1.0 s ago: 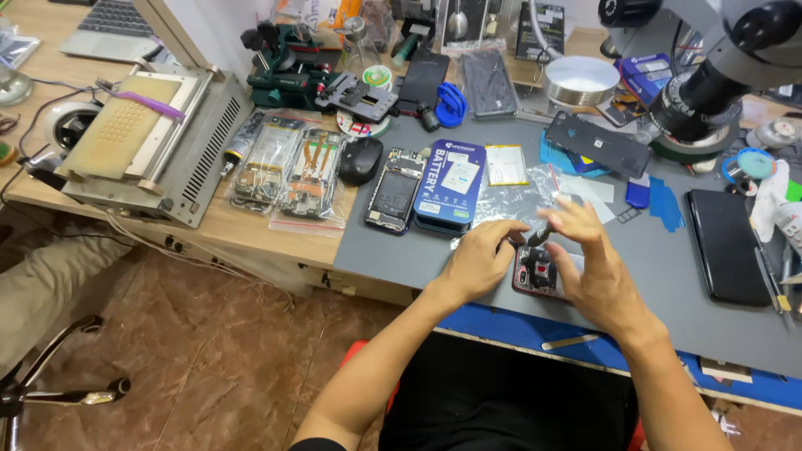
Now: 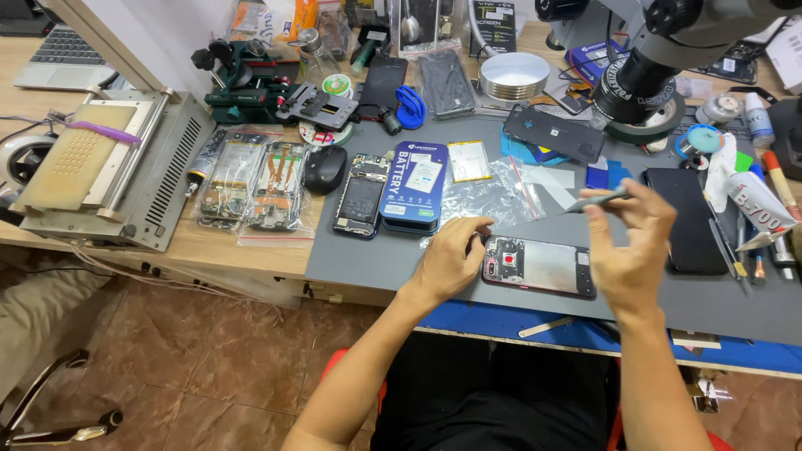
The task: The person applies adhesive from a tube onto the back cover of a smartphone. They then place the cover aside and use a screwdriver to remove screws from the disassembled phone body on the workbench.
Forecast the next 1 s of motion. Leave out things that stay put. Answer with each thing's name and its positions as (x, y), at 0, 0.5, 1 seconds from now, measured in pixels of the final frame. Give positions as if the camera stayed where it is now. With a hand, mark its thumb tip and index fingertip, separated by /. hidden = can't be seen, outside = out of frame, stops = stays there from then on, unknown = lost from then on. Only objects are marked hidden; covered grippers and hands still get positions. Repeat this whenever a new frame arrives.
small precision screwdriver: (597, 200) (643, 217) (644, 218)
left hand: (475, 240)/(491, 222) (485, 189)/(491, 194) (509, 209)/(506, 209)
right hand: (590, 209)/(626, 186) (632, 230)/(664, 199) (635, 226)/(666, 198)

